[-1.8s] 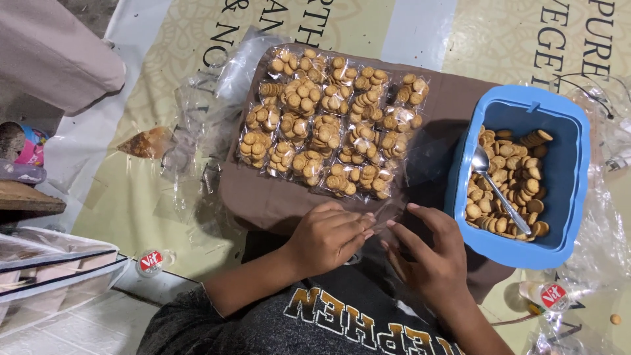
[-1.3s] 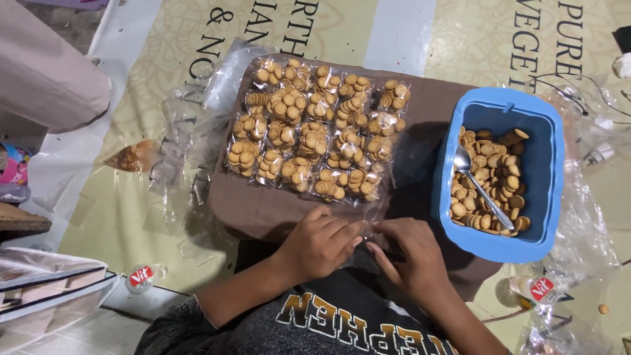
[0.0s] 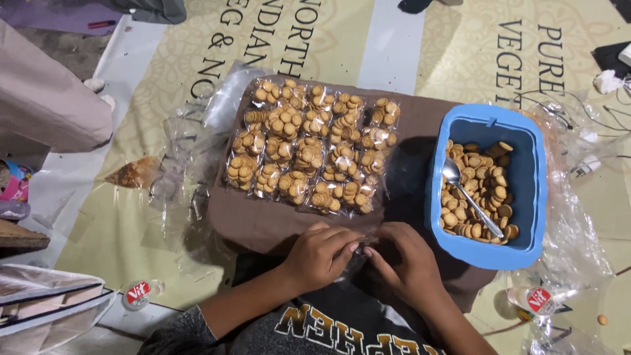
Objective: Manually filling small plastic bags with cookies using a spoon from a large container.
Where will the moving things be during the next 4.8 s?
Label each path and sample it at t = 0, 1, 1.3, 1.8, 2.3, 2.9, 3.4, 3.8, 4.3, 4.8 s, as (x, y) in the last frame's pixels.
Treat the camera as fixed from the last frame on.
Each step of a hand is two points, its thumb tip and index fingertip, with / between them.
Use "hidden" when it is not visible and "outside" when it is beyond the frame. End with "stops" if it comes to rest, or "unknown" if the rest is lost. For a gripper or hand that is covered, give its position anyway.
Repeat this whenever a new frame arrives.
metal spoon: (470, 199) (470, 199) (470, 199) (470, 199) (470, 199) (470, 199) (468, 198) (465, 189) (497, 172) (487, 182)
small clear plastic bag: (364, 242) (360, 236) (364, 232) (359, 238) (339, 258) (347, 258) (333, 244) (334, 245) (330, 242) (328, 243)
left hand: (354, 245)/(362, 236) (343, 232)/(344, 229) (340, 234)/(338, 221) (335, 232)/(336, 223) (344, 284)/(359, 233) (349, 279)/(365, 256) (343, 266)/(348, 229) (346, 268)/(352, 236) (345, 260)/(347, 238) (344, 260)/(347, 237)
right hand: (367, 250)/(373, 235) (383, 250)/(384, 228) (385, 250)/(376, 241) (378, 266)/(362, 237) (376, 293)/(347, 272) (370, 294)/(343, 265) (476, 221)/(490, 222) (476, 220)/(482, 204) (520, 178)/(526, 176) (480, 188)/(500, 181)

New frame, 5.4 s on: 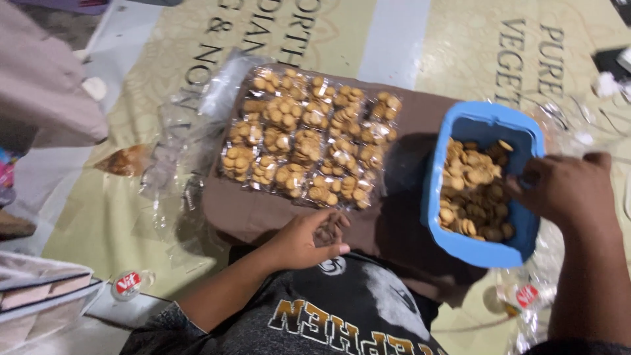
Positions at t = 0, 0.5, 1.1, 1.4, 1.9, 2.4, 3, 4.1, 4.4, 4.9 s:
metal spoon: (513, 179) (533, 180) (481, 182) (430, 195) (509, 172) (487, 183) (509, 186) (417, 237) (429, 224) (486, 183)
small clear plastic bag: (329, 231) (399, 186) (404, 207) (397, 209) (365, 219) (361, 242) (376, 222) (351, 256) (352, 248) (355, 238)
left hand: (346, 248)/(346, 230) (409, 207)/(405, 193) (423, 226)/(426, 201) (415, 228)/(418, 203) (380, 228)/(383, 210) (379, 246)/(384, 233) (401, 227)/(399, 210) (356, 245)/(371, 237) (353, 233)/(375, 219) (359, 247)/(372, 220)
right hand: (506, 183)/(530, 184) (537, 181)/(562, 187) (487, 183)/(507, 184) (432, 199)/(449, 191) (523, 168)/(548, 175) (482, 184)/(506, 186) (515, 187)/(542, 188) (425, 235)/(445, 246) (445, 223)/(464, 236) (499, 190)/(516, 188)

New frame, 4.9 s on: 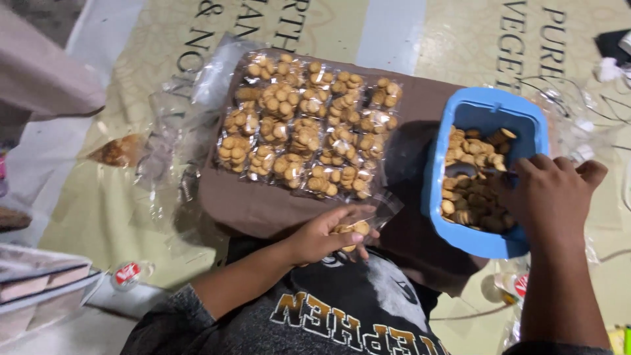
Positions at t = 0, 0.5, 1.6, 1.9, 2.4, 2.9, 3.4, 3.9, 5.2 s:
metal spoon: (489, 172) (483, 175) (478, 195) (408, 217) (507, 162) (486, 169) (503, 174) (455, 207) (445, 186)
left hand: (361, 238)/(374, 210) (360, 235)/(373, 209) (366, 238)/(378, 210) (364, 247)/(371, 212) (363, 244)/(373, 210) (364, 246)/(375, 211) (363, 246)/(374, 211) (367, 248)/(376, 211) (358, 235)/(365, 197)
right hand: (501, 178)/(519, 177) (485, 182)/(507, 180) (492, 194)/(514, 197) (417, 211)/(433, 210) (521, 157)/(546, 159) (483, 176)/(503, 167) (513, 175)/(537, 178) (464, 209)/(483, 200) (462, 182)/(487, 186)

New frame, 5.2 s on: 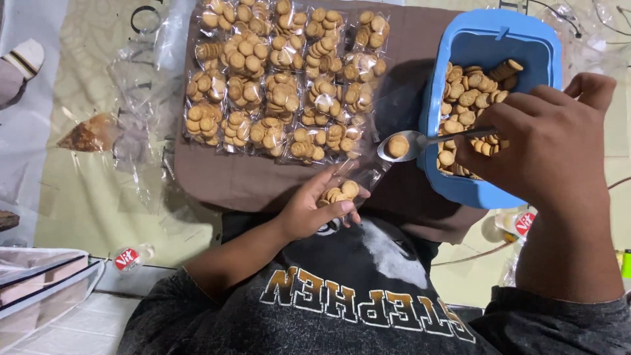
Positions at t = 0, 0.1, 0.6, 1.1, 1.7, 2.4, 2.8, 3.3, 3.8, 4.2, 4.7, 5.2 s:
metal spoon: (444, 138) (441, 141) (378, 176) (397, 177) (500, 103) (488, 121) (490, 121) (495, 120) (511, 119) (524, 131) (520, 132) (518, 131)
left hand: (350, 204)/(355, 160) (352, 207)/(357, 160) (349, 208)/(351, 165) (353, 210)/(364, 172) (350, 205)/(360, 169) (351, 207)/(362, 170) stops
right hand: (463, 131)/(492, 134) (463, 131)/(495, 140) (396, 164)/(413, 178) (408, 168)/(438, 181) (516, 105)/(542, 101) (486, 128)/(512, 123) (493, 128)/(520, 129) (504, 127)/(526, 122) (522, 125)/(542, 124) (537, 136)/(561, 143) (536, 136)/(552, 140) (528, 137)/(546, 139)

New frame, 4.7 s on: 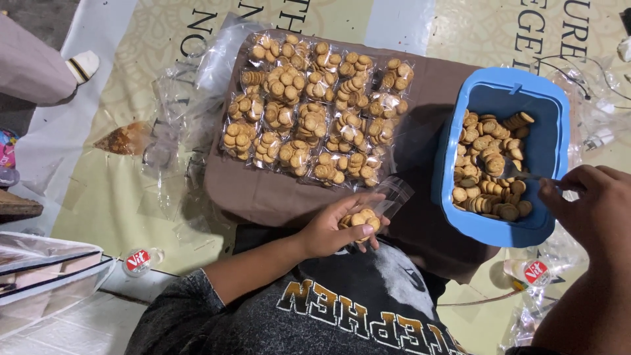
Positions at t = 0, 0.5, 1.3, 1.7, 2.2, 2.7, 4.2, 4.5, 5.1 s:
metal spoon: (532, 177) (530, 176) (537, 180) (497, 198) (447, 206) (452, 202) (490, 182) stops
small clear plastic bag: (367, 217) (368, 218) (370, 217) (375, 214) (379, 222) (373, 218) (383, 236) (386, 234) (388, 242)
left hand: (371, 230)/(384, 198) (372, 231)/(385, 199) (374, 229)/(385, 195) (379, 227)/(390, 191) (382, 242)/(393, 210) (376, 229)/(384, 204) (385, 249)/(394, 225) (381, 239)/(383, 217) (384, 235)/(381, 231)
right hand: (548, 182)/(563, 188) (540, 182)/(557, 186) (550, 188)/(574, 195) (510, 210)/(538, 207) (450, 215)/(463, 208) (462, 203)/(490, 223) (413, 244)/(398, 227) (410, 247)/(396, 228) (408, 236)/(391, 226)

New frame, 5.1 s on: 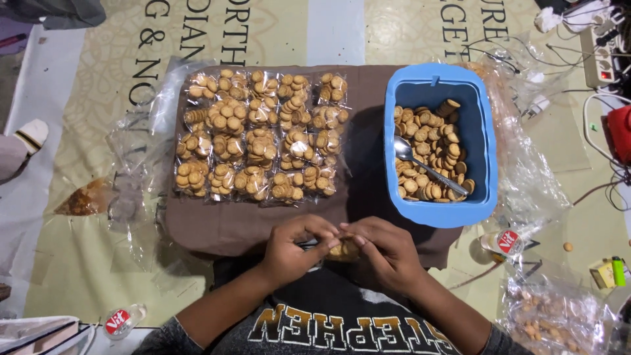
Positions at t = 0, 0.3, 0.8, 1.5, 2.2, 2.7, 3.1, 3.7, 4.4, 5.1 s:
small clear plastic bag: (342, 248) (345, 216) (352, 217) (342, 215) (334, 243) (322, 236) (312, 230) (323, 227) (191, 154) (198, 148)
left hand: (337, 242)/(333, 239) (340, 200)/(341, 203) (337, 197)/(340, 197) (332, 193)/(337, 191) (326, 218)/(333, 222) (327, 235)/(334, 219) (311, 212)/(318, 203) (316, 243)/(311, 212) (189, 166)/(167, 147) (206, 158)/(187, 136)
right hand: (358, 237)/(342, 231) (364, 207)/(350, 194) (369, 196)/(356, 188) (359, 197)/(348, 193) (346, 221)/(334, 215) (337, 242)/(324, 230) (324, 248)/(314, 228) (338, 233)/(330, 222) (349, 233)/(342, 220) (356, 229)/(347, 220)

